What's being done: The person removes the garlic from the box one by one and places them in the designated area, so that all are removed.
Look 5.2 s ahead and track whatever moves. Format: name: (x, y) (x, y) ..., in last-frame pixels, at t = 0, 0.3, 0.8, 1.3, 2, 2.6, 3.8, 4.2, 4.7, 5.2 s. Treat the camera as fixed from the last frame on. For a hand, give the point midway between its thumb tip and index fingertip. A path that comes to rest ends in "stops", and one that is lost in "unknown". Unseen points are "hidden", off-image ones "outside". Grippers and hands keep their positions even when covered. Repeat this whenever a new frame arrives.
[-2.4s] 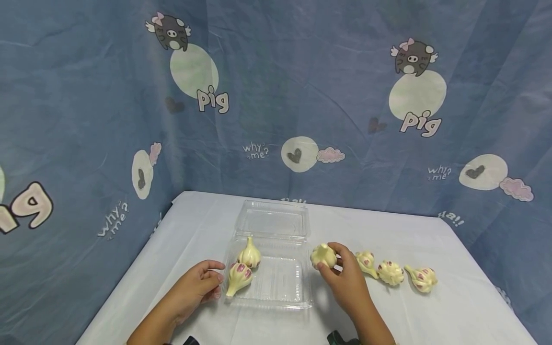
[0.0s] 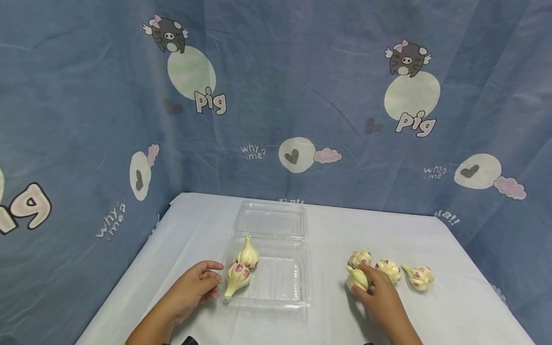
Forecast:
right hand: (345, 274) (349, 274) (352, 279) (351, 280) (352, 279) (357, 276) (320, 258) (307, 257) (297, 257) (288, 257)

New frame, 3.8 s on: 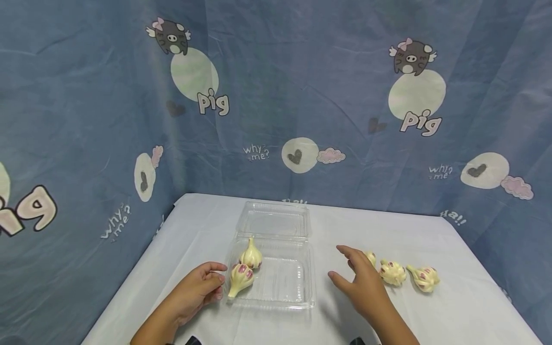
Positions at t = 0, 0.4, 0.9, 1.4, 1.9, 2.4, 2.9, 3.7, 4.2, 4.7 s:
right hand: (324, 259) (311, 258) (300, 258) (291, 258) (280, 258) (273, 259) (266, 260) (254, 262) (244, 263) (241, 266)

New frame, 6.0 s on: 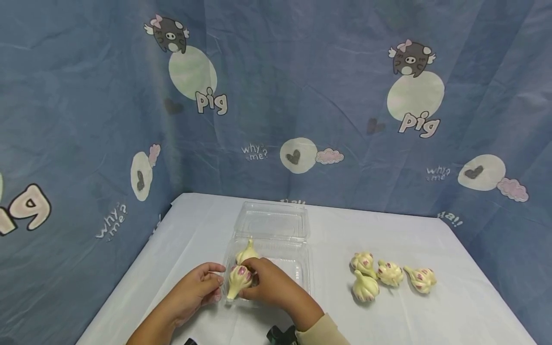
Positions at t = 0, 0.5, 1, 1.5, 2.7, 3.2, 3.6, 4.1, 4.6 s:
purple-streaked garlic bulb: (240, 279) (241, 280) (241, 280) (243, 278) (250, 272) (263, 270) (275, 268) (286, 268) (294, 269)
right hand: (232, 281) (235, 278) (236, 276) (237, 274) (245, 268) (257, 268) (268, 265) (279, 265) (287, 266)

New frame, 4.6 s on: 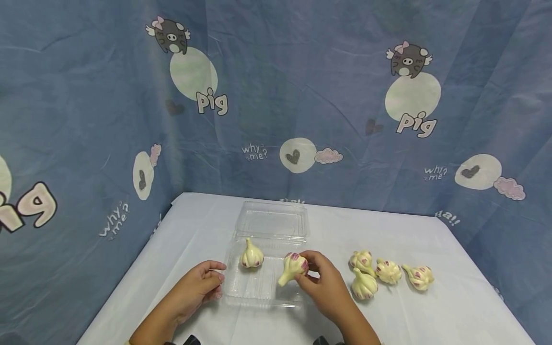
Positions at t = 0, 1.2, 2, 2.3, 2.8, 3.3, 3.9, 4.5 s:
purple-streaked garlic bulb: (294, 266) (326, 267) (344, 268) (350, 267) (363, 269) (374, 269) (381, 272) (393, 279)
right hand: (288, 264) (319, 265) (337, 263) (343, 263) (356, 265) (367, 266) (375, 268) (386, 276)

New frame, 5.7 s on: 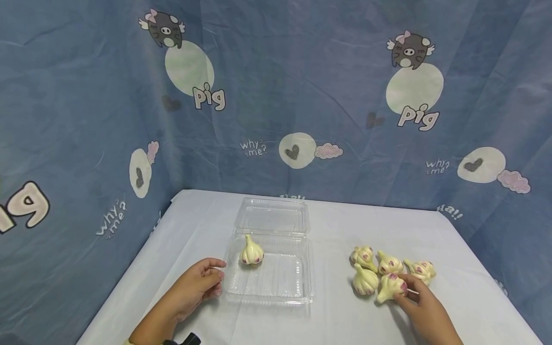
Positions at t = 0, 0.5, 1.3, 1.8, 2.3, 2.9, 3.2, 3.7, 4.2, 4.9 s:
right hand: (385, 282) (383, 282) (389, 278) (400, 273) (378, 273) (329, 283) (312, 278) (293, 271) (278, 268) (264, 264)

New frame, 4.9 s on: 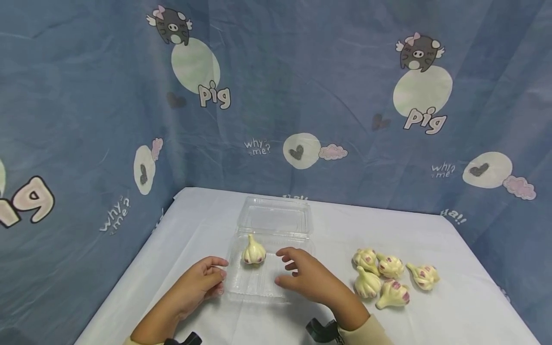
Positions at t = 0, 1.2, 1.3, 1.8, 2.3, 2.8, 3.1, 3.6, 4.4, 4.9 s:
cream garlic bulb: (254, 252) (254, 252) (254, 252) (252, 253) (250, 253) (247, 260) (245, 264) stops
right hand: (267, 265) (249, 258) (247, 257) (242, 259) (244, 258) (239, 264) (239, 268) (238, 272) (238, 268) (237, 267)

